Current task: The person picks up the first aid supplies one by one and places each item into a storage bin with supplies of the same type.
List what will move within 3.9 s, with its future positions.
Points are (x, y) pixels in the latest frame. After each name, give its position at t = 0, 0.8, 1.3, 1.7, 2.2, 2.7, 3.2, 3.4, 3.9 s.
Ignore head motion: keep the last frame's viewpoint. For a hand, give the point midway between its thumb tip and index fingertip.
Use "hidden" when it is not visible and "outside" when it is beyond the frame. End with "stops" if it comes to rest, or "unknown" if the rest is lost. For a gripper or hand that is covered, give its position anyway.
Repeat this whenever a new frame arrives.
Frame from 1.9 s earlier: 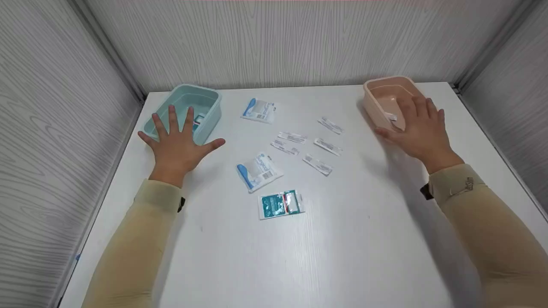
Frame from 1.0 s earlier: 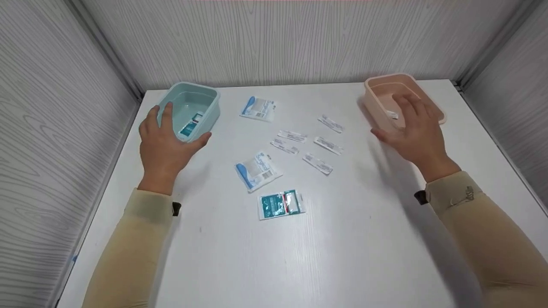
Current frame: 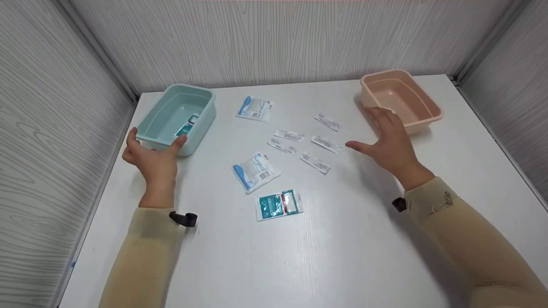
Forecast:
light blue plastic bin: (177, 119) (177, 118) (176, 118) (174, 121) (171, 130) (167, 136) stops
white wrapped adhesive bandage: (315, 163) (315, 163) (315, 163) (314, 162) (314, 166) (338, 146) (387, 106) (397, 100) hidden
left hand: (155, 127) (161, 137) (163, 136) (161, 139) (155, 148) (150, 153) (142, 154) (140, 154) (137, 155)
right hand: (351, 124) (333, 134) (322, 153) (319, 163) (322, 166) (343, 145) (390, 109) (401, 104) (407, 97)

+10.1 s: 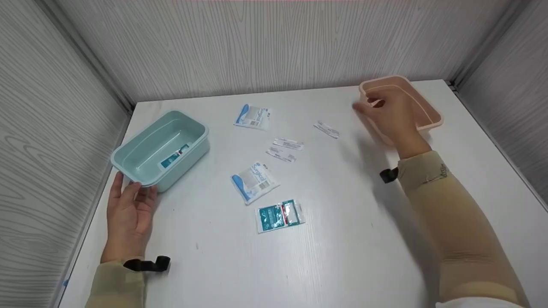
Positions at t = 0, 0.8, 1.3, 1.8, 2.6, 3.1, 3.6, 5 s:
white wrapped adhesive bandage: (326, 129) (326, 129) (324, 130) (328, 131) (345, 118) (361, 114) (393, 105) hidden
right hand: (354, 98) (329, 126) (329, 134) (333, 132) (351, 120) (369, 117) (398, 110) (389, 99)

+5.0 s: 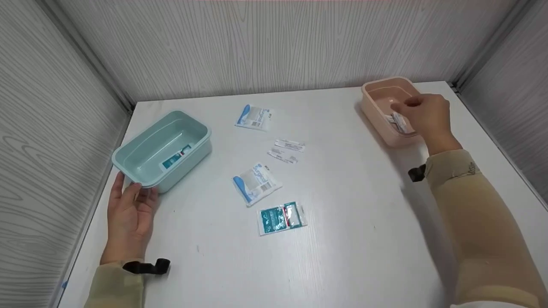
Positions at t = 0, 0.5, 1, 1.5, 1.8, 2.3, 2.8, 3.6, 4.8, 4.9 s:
white wrapped adhesive bandage: (289, 145) (289, 145) (289, 145) (289, 145) (289, 145) (291, 146) (295, 144) (327, 129) (396, 92) (401, 92)
right hand: (391, 101) (358, 104) (325, 115) (304, 133) (301, 140) (299, 146) (305, 141) (337, 129) (405, 96) (409, 95)

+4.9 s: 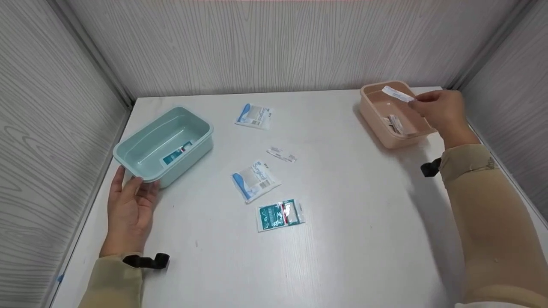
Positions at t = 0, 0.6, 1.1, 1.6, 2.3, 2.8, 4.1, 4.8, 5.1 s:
white wrapped adhesive bandage: (282, 154) (282, 154) (282, 154) (282, 154) (282, 154) (282, 154) (287, 156) (327, 132) (350, 118)
right hand: (406, 99) (414, 101) (402, 93) (366, 96) (320, 117) (295, 140) (296, 154) (335, 136) (357, 123)

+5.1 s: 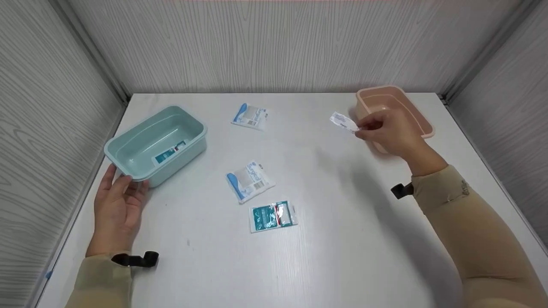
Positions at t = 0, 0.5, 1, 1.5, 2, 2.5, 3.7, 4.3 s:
pink plastic bin: (394, 117) (394, 117) (394, 117) (394, 117) (394, 117) (392, 119) (406, 140) (407, 149)
white wrapped adhesive bandage: (345, 122) (372, 110) (403, 103) hidden hidden hidden hidden hidden
left hand: (121, 163) (121, 163) (122, 164) (121, 162) (121, 162) (123, 159) (146, 163) (222, 165)
right hand: (352, 128) (378, 115) (405, 109) (413, 109) (424, 108) (422, 123) (435, 145) (439, 156)

